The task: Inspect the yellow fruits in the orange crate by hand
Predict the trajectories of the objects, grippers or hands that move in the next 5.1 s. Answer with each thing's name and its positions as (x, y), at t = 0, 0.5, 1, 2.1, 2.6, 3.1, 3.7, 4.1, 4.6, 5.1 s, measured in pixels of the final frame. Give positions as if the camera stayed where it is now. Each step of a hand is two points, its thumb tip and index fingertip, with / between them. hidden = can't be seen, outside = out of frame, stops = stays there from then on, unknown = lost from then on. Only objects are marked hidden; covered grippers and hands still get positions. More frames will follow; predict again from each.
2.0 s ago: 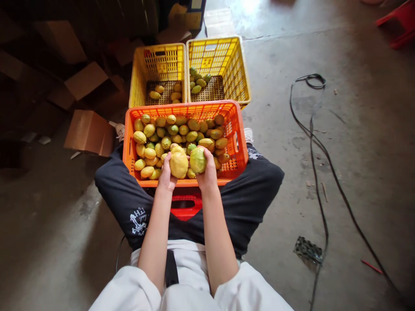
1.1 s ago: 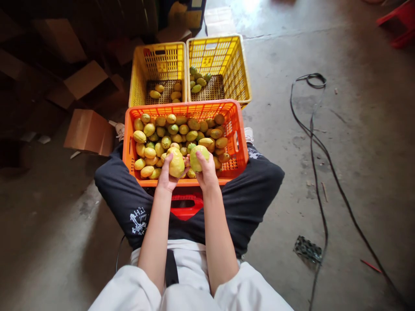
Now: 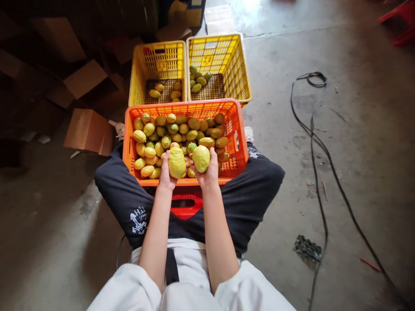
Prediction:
right hand: (210, 142)/(197, 150) (194, 149)/(200, 149) unknown

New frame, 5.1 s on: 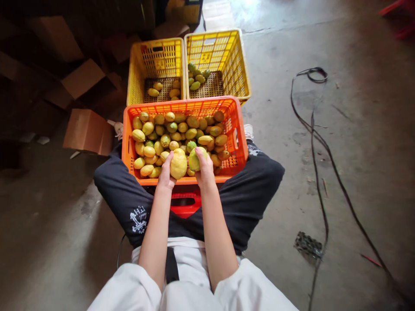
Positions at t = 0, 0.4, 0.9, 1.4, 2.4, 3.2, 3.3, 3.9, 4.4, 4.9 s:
right hand: (194, 146)/(198, 150) (202, 142)/(197, 149) (205, 144)/(197, 150) (201, 145)/(197, 148) (202, 144)/(195, 152) (200, 144)/(196, 149) (198, 145)/(197, 150) (198, 146)/(195, 148) (207, 144)/(196, 149) (207, 145)/(193, 149)

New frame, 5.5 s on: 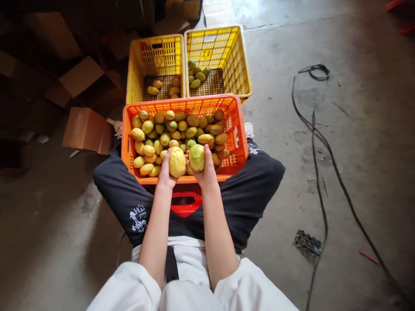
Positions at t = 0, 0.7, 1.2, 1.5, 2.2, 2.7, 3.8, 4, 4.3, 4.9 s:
right hand: (203, 141)/(194, 148) (203, 142)/(195, 148) (195, 146)/(194, 149) (200, 143)/(196, 149) (203, 144)/(194, 149) (193, 147)/(197, 149) (205, 146)/(197, 150) (205, 147)/(197, 151) (208, 144)/(197, 149) (201, 146)/(202, 147)

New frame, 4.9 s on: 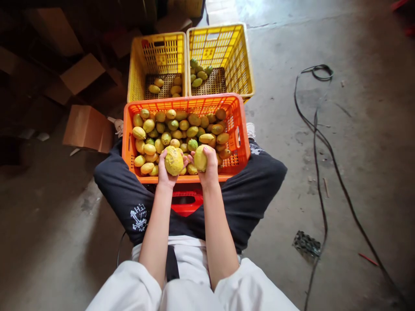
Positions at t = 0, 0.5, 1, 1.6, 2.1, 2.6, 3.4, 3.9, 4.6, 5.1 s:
right hand: (203, 145)/(203, 147) (210, 145)/(204, 146) (210, 147)/(202, 146) (211, 142)/(200, 147) (194, 146)/(199, 149) (205, 144)/(199, 148) (207, 147)/(198, 147) (207, 142)/(202, 147) (206, 145)/(201, 148) (209, 145)/(202, 144)

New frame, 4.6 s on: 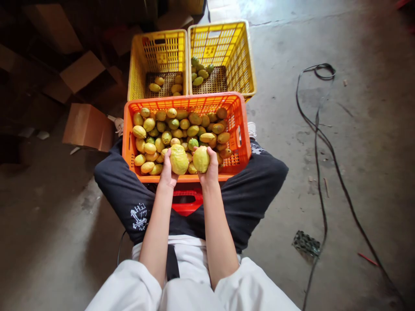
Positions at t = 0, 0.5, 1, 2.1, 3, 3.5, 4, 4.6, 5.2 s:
left hand: (170, 147)/(180, 147) (171, 148)/(181, 145) (169, 150)/(180, 146) (170, 150)/(178, 149) (176, 149)/(175, 150) (173, 147)/(176, 149) (167, 150)/(178, 148) (171, 153)/(181, 148) (180, 151)/(181, 150)
right hand: (207, 145)/(202, 147) (210, 145)/(203, 144) (208, 142)/(201, 145) (206, 148)/(200, 144) (199, 147)/(198, 144) (197, 145)/(195, 145) (205, 144)/(198, 145) (207, 146)/(198, 148) (199, 145)/(203, 146)

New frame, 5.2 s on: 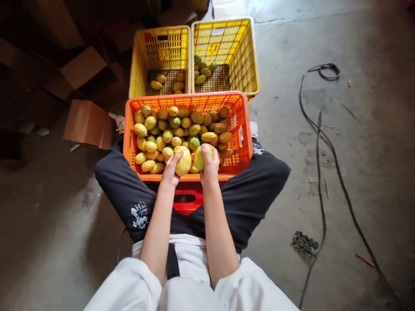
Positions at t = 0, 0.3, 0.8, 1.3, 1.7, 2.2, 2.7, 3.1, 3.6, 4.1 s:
left hand: (182, 150)/(182, 149) (177, 148)/(183, 149) (169, 148)/(180, 146) (168, 149)/(180, 147) (174, 147)/(182, 148) (169, 151)/(181, 148) (176, 147)/(184, 148) (170, 148)/(181, 146) (169, 149)/(180, 145) (177, 148)/(177, 148)
right hand: (201, 144)/(205, 145) (209, 143)/(204, 144) (212, 143)/(203, 147) (212, 146)/(204, 145) (211, 142)/(201, 146) (199, 144)/(204, 144) (204, 145)/(200, 145) (210, 148)/(202, 147) (207, 147)/(201, 143) (201, 144)/(202, 150)

